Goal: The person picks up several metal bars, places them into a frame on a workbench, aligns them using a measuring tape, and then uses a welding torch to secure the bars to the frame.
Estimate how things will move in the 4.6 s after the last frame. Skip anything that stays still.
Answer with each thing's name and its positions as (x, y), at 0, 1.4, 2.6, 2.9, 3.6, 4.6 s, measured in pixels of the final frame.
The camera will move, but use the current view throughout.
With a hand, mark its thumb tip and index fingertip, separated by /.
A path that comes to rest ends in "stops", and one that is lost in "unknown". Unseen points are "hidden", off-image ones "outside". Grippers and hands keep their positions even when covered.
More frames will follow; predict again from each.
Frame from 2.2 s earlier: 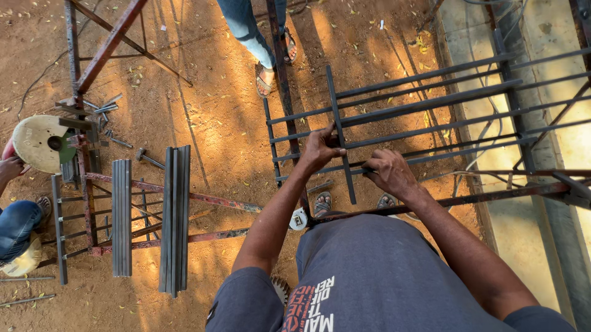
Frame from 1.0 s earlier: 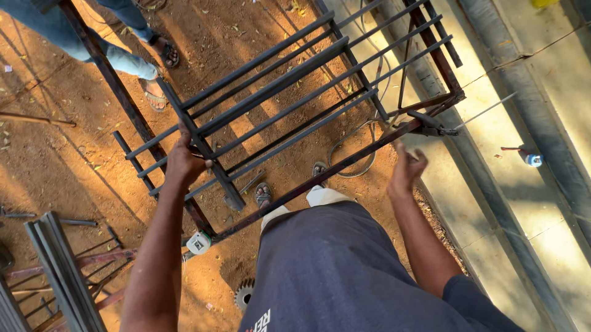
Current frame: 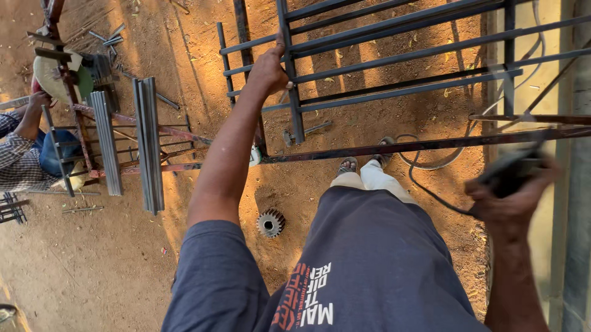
black welding electrode holder: (513, 171) outside outside outside outside (438, 143)
left hand: (291, 84)/(284, 44) (288, 92)/(285, 52) (286, 85)/(287, 60) (287, 86)/(288, 61) (285, 81)/(290, 57) (289, 74)/(296, 43)
right hand: (477, 170)/(522, 156) (588, 162)/outside (584, 169)/outside outside (584, 166)/outside (412, 163)/(453, 119)

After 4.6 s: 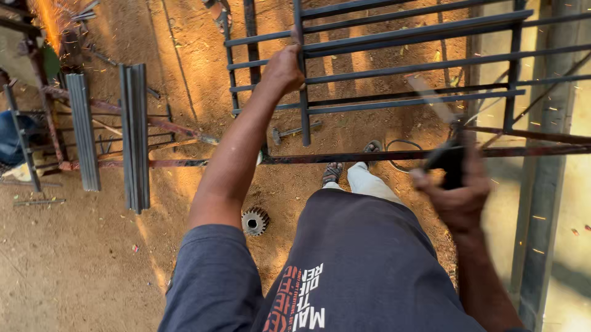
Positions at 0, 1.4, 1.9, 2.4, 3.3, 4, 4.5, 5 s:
black welding electrode holder: (449, 159) (348, 158) (347, 158) (426, 146) (590, 177) (574, 161) outside outside
dark square metal bar: (379, 3) (379, 3) (379, 3) (379, 3) (379, 3) (379, 3) (379, 3) outside
left hand: (292, 74)/(300, 43) (302, 78)/(296, 20) (300, 76)/(292, 18) (298, 79)/(301, 41) (283, 85)/(292, 58) (279, 77)/(289, 55) (287, 83)/(301, 47) (304, 93)/(305, 34)
right hand: (417, 174)/(459, 135) (334, 185)/(356, 133) (336, 185)/(355, 133) (395, 165)/(422, 132) outside (546, 148)/(575, 169) (452, 32)/(462, 5) (317, 18)/(317, 2)

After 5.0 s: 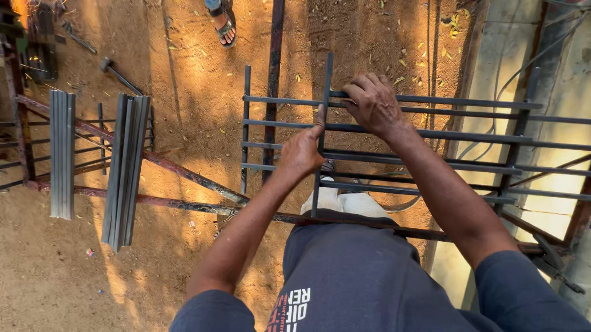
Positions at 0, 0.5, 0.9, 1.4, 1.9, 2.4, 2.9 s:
dark square metal bar: (436, 101) (436, 101) (437, 100) (437, 101) (439, 105) (416, 108) (416, 107)
left hand: (311, 155)/(321, 103) (323, 161)/(323, 105) (322, 161)/(324, 106) (317, 162)/(316, 121) (319, 163)/(320, 134) (314, 161)/(320, 138) (314, 165)/(311, 135)
right hand: (338, 100)/(341, 86) (335, 99)/(338, 91) (338, 101)/(341, 92) (339, 105)/(343, 95) (386, 106)/(390, 90) (489, 114)/(488, 103) (513, 103)/(515, 99)

